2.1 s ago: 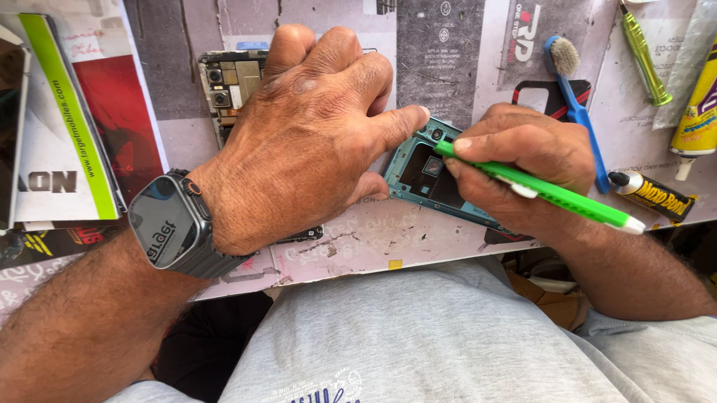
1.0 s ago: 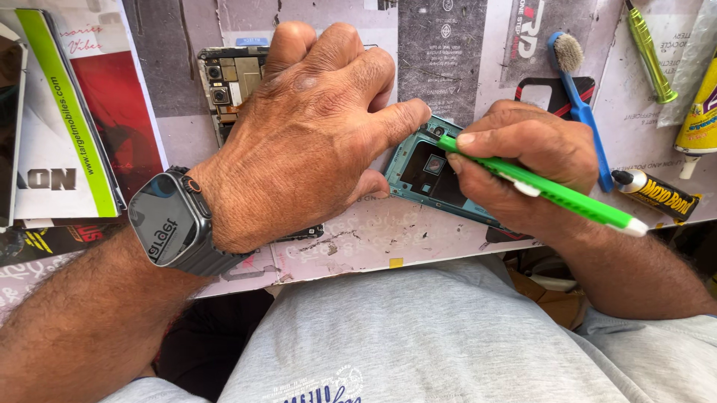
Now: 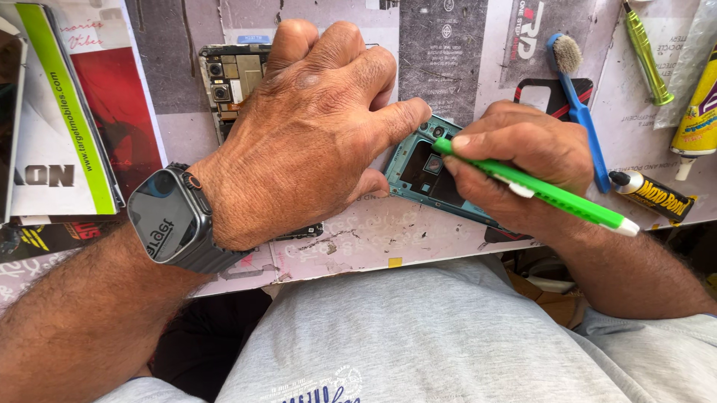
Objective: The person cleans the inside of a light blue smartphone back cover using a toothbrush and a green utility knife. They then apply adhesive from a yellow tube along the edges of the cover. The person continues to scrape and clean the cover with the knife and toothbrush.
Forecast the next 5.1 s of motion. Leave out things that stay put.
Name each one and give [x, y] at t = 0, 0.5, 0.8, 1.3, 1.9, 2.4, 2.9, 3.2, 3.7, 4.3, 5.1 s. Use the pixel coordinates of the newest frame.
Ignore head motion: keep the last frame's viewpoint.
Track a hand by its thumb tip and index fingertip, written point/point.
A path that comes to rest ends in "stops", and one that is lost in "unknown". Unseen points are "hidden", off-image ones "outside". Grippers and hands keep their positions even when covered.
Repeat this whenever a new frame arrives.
green utility knife: [534, 187] [530, 196] [527, 200] [518, 214] [528, 220] [517, 258] [556, 238] [552, 177] [530, 178] [533, 177] [523, 179]
light blue phone back cover: [459, 179] [458, 181] [457, 181] [450, 183] [447, 181] [440, 195] [422, 198] [411, 196] stops
left hand: [382, 184]/[428, 112] [382, 184]/[428, 112] [384, 184]/[428, 110] [382, 181]/[426, 106] [385, 183]/[427, 104] [375, 111]/[373, 115] [394, 187]/[412, 108] [402, 174]/[405, 115] [405, 176]/[379, 127] [403, 176]/[374, 132] [403, 178]/[370, 135]
right hand: [451, 163]/[465, 144] [440, 176]/[455, 160] [441, 182]/[456, 167] [428, 202]/[442, 187] [437, 216]/[444, 195] [453, 225]/[480, 190] [484, 202]/[493, 172] [452, 157]/[461, 141] [433, 161]/[446, 142] stops

